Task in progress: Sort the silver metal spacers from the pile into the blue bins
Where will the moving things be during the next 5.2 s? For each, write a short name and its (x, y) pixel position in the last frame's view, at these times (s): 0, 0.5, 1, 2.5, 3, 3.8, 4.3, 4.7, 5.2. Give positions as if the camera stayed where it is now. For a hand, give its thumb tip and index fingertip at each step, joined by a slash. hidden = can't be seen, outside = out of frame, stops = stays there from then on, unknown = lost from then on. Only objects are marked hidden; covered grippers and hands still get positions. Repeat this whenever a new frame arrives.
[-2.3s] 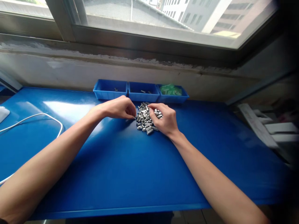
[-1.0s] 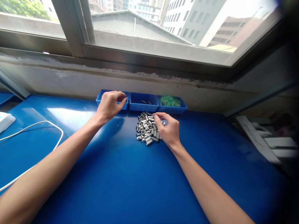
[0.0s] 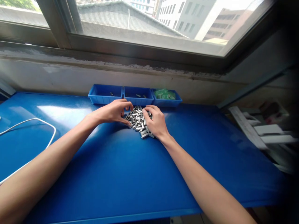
left hand: (132, 126)/(132, 112) (126, 123)/(125, 119) (126, 120)/(127, 119) (126, 116)/(131, 113) (125, 117)/(127, 118) (126, 97)/(124, 96) (129, 117)/(132, 117) (129, 117)/(131, 117) (127, 118)/(129, 120)
right hand: (144, 110)/(142, 111) (130, 129)/(130, 115) (142, 111)/(140, 113) (142, 115)/(142, 118) (142, 116)/(142, 119) stops

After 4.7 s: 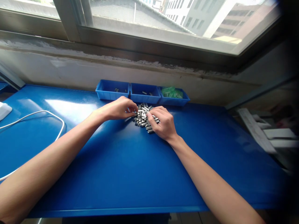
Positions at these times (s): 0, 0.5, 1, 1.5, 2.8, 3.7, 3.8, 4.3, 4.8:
small metal spacer: hidden (134, 114) (139, 110) (127, 89) hidden hidden hidden hidden hidden
left hand: (135, 114)/(138, 114) (133, 115)/(135, 117) (142, 113)/(139, 110) (132, 88)/(127, 88) (138, 115)/(138, 114) (131, 92)/(132, 88) (137, 103)/(137, 102) (135, 117)/(138, 115) (134, 112)/(139, 109)

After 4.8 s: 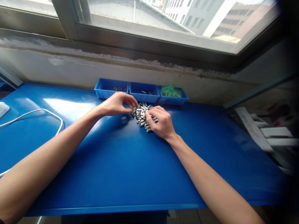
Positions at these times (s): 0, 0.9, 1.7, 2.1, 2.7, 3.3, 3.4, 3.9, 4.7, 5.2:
small metal spacer: hidden hidden (134, 114) (139, 106) hidden hidden hidden hidden hidden hidden
small metal spacer: hidden hidden hidden hidden hidden (135, 114) (135, 114) (134, 110) (140, 105) (139, 101)
left hand: (133, 111)/(138, 108) (133, 97)/(135, 95) (133, 115)/(136, 115) (141, 109)/(138, 109) (126, 86)/(123, 81) (134, 115)/(139, 113) (135, 114)/(138, 114) (135, 111)/(141, 105) (140, 107)/(143, 101) (141, 103)/(138, 100)

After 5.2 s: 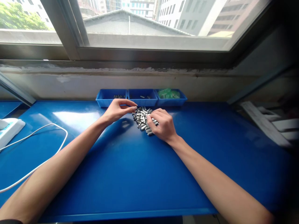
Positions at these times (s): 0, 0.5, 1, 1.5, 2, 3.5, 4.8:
small metal spacer: hidden hidden hidden (137, 116) (135, 109) hidden hidden
left hand: (138, 109)/(136, 106) (133, 104)/(134, 101) (135, 121)/(140, 120) (137, 118)/(139, 115) (137, 110)/(135, 107) (134, 115)/(136, 110) (133, 117)/(138, 113)

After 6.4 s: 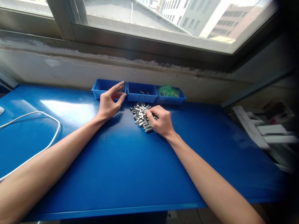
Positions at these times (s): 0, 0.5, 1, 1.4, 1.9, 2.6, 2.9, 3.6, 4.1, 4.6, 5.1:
small metal spacer: hidden hidden hidden hidden hidden hidden (134, 111) (131, 104) (121, 86) hidden hidden
left hand: (128, 96)/(123, 82) (129, 103)/(133, 101) (132, 109)/(135, 107) (134, 107)/(134, 107) (124, 93)/(123, 87) (134, 112)/(140, 108) (134, 112)/(138, 111) (132, 104)/(137, 100) (123, 86)/(120, 85) (133, 104)/(138, 102) (135, 117)/(139, 115)

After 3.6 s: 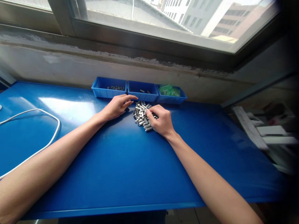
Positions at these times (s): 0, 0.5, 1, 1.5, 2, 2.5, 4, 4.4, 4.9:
small metal spacer: (131, 102) (122, 83) hidden hidden hidden hidden hidden hidden hidden
small metal spacer: hidden hidden hidden hidden (135, 111) (134, 101) hidden hidden hidden
small metal spacer: hidden hidden hidden hidden hidden hidden (134, 102) (126, 88) hidden
left hand: (133, 102)/(138, 98) (124, 84)/(120, 82) (133, 102)/(138, 101) (136, 115)/(140, 113) (134, 112)/(137, 111) (136, 103)/(134, 100) (135, 102)/(133, 103) (130, 89)/(125, 85) (135, 103)/(138, 100)

